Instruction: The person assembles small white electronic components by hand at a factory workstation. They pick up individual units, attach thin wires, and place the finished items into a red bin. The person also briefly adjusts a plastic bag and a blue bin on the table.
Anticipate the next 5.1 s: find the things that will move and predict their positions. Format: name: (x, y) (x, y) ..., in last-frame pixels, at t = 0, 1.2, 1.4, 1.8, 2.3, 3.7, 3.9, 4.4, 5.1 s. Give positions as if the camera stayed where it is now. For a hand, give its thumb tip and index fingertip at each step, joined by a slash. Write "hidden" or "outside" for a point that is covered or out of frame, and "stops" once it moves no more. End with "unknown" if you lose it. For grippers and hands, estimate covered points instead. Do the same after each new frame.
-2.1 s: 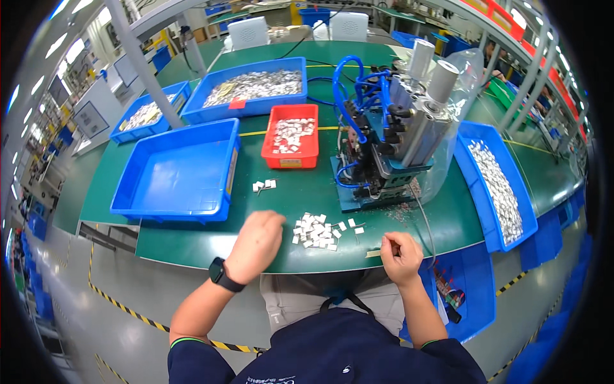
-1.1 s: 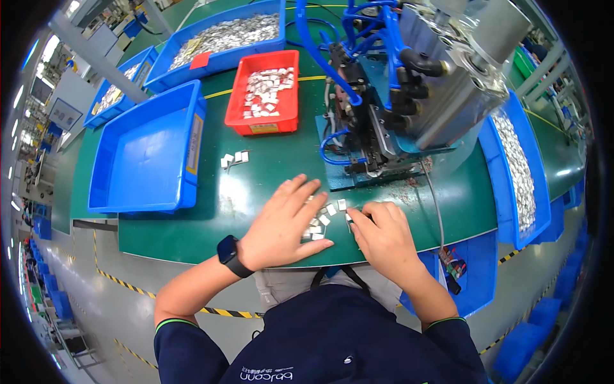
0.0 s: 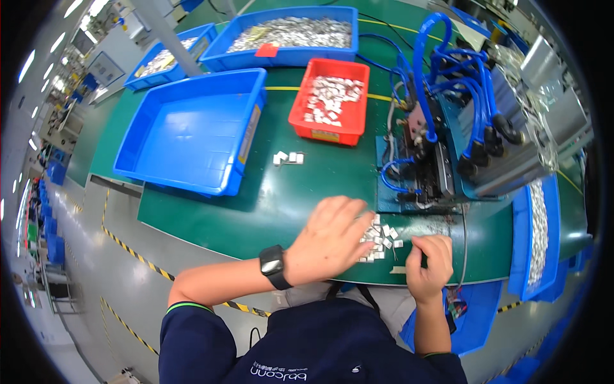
small white component with wire leads: (299, 158) (323, 160) (328, 160) (341, 185) (340, 198) (336, 201) (336, 203) (340, 208) (343, 208)
pile of small white components: (378, 240) (357, 243) stops
left hand: (365, 242)/(368, 210) (324, 157)/(323, 148) (323, 165)/(320, 152) (331, 188)/(338, 173) (337, 203)/(343, 198) (329, 191)/(331, 192) (330, 194)/(332, 192) (335, 202)/(337, 202) (337, 202)/(344, 204)
right hand: (415, 247)/(417, 240) (374, 224)/(370, 213) (353, 204)/(356, 188) (346, 194)/(350, 189) (351, 198)/(354, 194) (345, 203)/(342, 211) (346, 203)/(342, 212) (348, 201)/(347, 195) (354, 196)/(347, 192)

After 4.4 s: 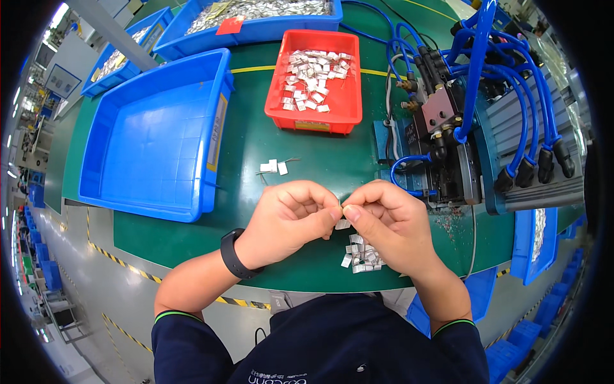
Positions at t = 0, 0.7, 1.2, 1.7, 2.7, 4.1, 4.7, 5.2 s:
small white component with wire leads: (342, 224) (347, 225) (346, 230) (341, 232) (343, 228) (351, 213) (349, 222) (347, 222)
left hand: (334, 214)/(337, 211) (338, 214)/(345, 213) (337, 215)/(345, 216) (335, 215)/(342, 219) (337, 220)/(336, 218) (342, 218)/(349, 216) (338, 216)/(342, 214) (338, 215)/(342, 211)
right hand: (352, 213)/(348, 204) (359, 207)/(349, 201) (359, 208)/(350, 203) (365, 204)/(360, 203) (354, 210)/(349, 204) (366, 194)/(352, 201) (362, 212)/(358, 197) (361, 213)/(356, 194)

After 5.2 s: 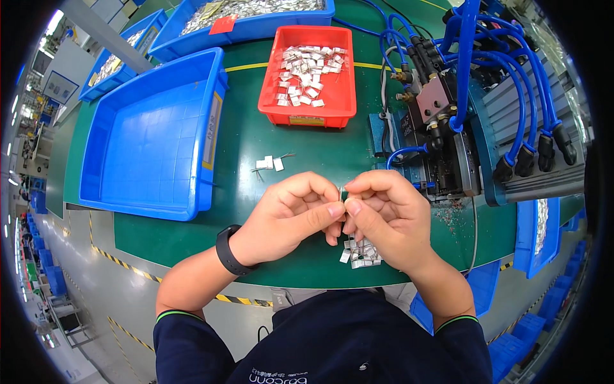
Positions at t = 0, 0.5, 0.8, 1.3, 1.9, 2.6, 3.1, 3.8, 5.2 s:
small white component with wire leads: (343, 217) (343, 217) (344, 217) (346, 211) (348, 211) (335, 215) (333, 208) (335, 208) (454, 215)
left hand: (334, 210)/(338, 206) (334, 211)/(338, 206) (335, 211)/(338, 207) (337, 218)/(343, 212) (339, 221)/(342, 216) (331, 203)/(332, 195) (327, 197)/(328, 196) (327, 194)/(329, 194) (328, 198)/(329, 191)
right hand: (357, 207)/(351, 188) (356, 208)/(352, 193) (356, 205)/(352, 189) (356, 205)/(352, 200) (357, 205)/(356, 203) (340, 216)/(338, 206) (341, 210)/(338, 205) (341, 210)/(340, 207) (453, 221)/(459, 222)

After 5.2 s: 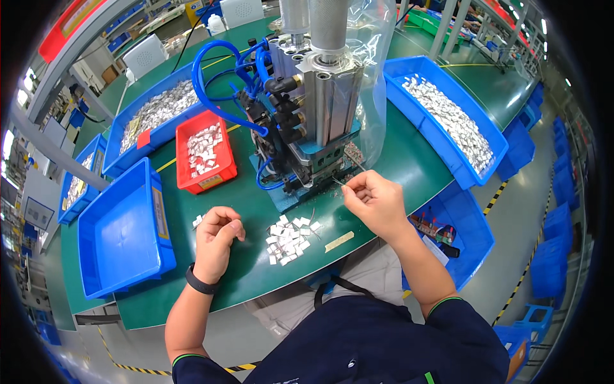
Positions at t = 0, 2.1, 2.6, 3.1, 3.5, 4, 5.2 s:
small white component with wire leads: (343, 186) (338, 176) (338, 176) (338, 177) (338, 180) (286, 226) (277, 229)
right hand: (346, 191)/(353, 189) (339, 180)/(348, 176) (338, 179)/(347, 177) (339, 179)/(348, 177) (338, 186)/(345, 184) (281, 226)/(284, 219) (270, 231)/(270, 223)

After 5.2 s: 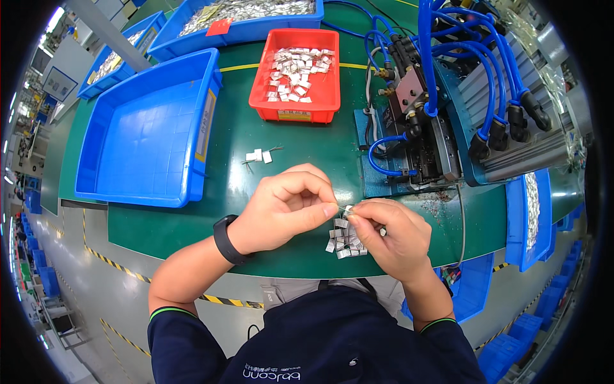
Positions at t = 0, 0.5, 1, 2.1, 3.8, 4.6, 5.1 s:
small white component with wire leads: (349, 210) (362, 223) (358, 222) (349, 212) (183, 131) stops
left hand: (330, 212)/(332, 205) (324, 214)/(321, 187) (328, 218)/(315, 187) (328, 206)/(337, 189) (275, 161)/(280, 138) (321, 195)/(314, 185) (319, 200)/(315, 188)
right hand: (353, 219)/(361, 212) (366, 217)/(360, 210) (364, 215)/(357, 211) (357, 226)/(362, 213) (357, 212)/(360, 202) (345, 191)/(339, 187) (364, 183)/(360, 183)

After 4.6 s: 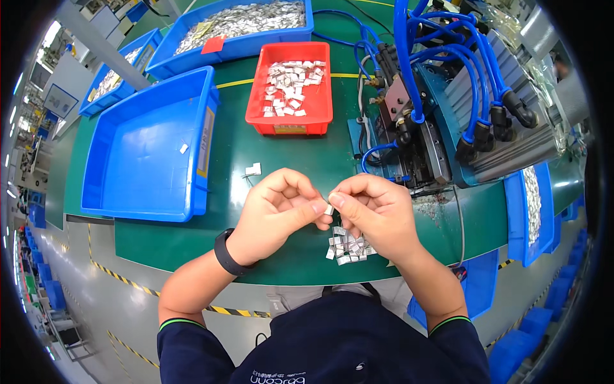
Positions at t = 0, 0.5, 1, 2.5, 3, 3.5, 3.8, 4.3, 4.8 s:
small white component with wire leads: (329, 208) (323, 207) (327, 207) (318, 192) (331, 199) (331, 202) (329, 204) (325, 212) (329, 224)
left hand: (317, 205)/(310, 195) (315, 210)/(311, 198) (315, 206)/(311, 197) (312, 200)/(314, 196) (313, 195)/(322, 192) (311, 196)/(318, 191) (313, 199)/(319, 191) (313, 200)/(321, 194) (320, 210)/(329, 207)
right hand: (339, 200)/(334, 197) (357, 191)/(354, 191) (341, 206)/(334, 199) (348, 201)/(344, 195) (334, 208)/(332, 206) (336, 210)/(341, 201) (336, 214)/(340, 204) (328, 226)/(333, 215) (339, 207)/(338, 195)

